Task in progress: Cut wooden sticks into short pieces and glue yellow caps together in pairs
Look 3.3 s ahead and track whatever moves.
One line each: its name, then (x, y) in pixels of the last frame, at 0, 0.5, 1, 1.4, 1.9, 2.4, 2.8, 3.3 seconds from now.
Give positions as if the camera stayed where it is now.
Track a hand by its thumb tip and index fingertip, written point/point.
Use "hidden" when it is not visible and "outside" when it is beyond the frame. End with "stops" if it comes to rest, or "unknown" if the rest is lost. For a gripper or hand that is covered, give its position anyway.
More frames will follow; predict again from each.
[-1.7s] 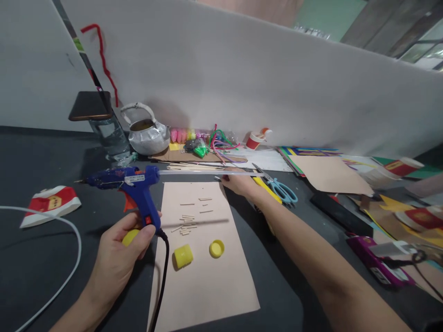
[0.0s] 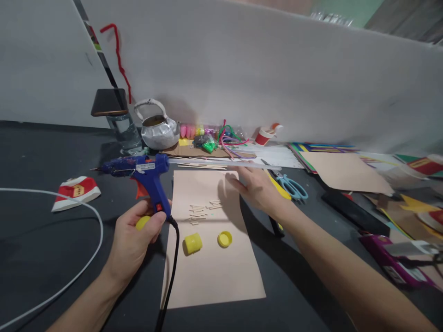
blue hot glue gun: (144, 175) (147, 175) (169, 184) (243, 188) (272, 188) (260, 190) (254, 193) (256, 208)
yellow bottle cap: (143, 223) (144, 221) (163, 231) (189, 236) (189, 202) (178, 198) (169, 194) (188, 204)
yellow bottle cap: (224, 240) (226, 213) (225, 186) stops
left hand: (165, 209)/(166, 204) (166, 208)/(167, 205) (186, 221)/(188, 219) (212, 225)/(212, 224) (196, 199)/(192, 196) unknown
right hand: (230, 180)/(226, 174) (227, 218)/(225, 214) (212, 207)/(210, 197) (236, 214)/(221, 205) (270, 201)/(260, 203) (257, 203)/(247, 201) (255, 205)/(242, 208) (266, 210)/(237, 219)

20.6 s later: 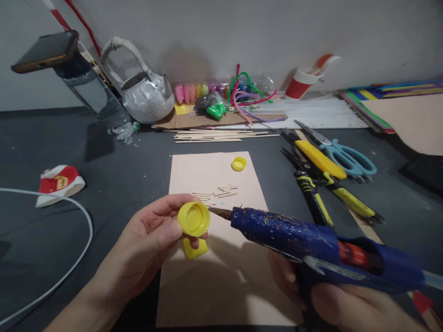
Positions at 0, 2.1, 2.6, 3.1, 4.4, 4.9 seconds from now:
yellow bottle cap: (194, 219) (202, 224) (204, 226) (204, 225) (205, 226) (202, 222)
left hand: (186, 219)/(198, 203) (197, 227)/(205, 208) (201, 228)/(207, 207) (200, 228)/(206, 207) (201, 230)/(207, 209) (201, 225)/(205, 207)

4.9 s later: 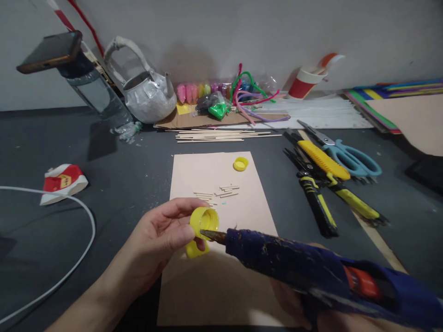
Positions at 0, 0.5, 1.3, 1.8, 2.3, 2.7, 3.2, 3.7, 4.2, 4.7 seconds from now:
blue hot glue gun: hidden (319, 272) (246, 187) (164, 185) (105, 184) stops
yellow bottle cap: (204, 222) (193, 212) (85, 183) hidden (41, 202) (145, 214) (178, 220) (194, 228) (211, 236) (213, 239)
yellow bottle cap: (241, 164) (241, 164) (241, 164) (241, 164) (241, 164) (239, 165) (276, 205) (250, 245) (232, 245) (229, 246)
left hand: (202, 225)/(207, 207) (186, 212)/(195, 197) (68, 188)/(85, 168) unknown

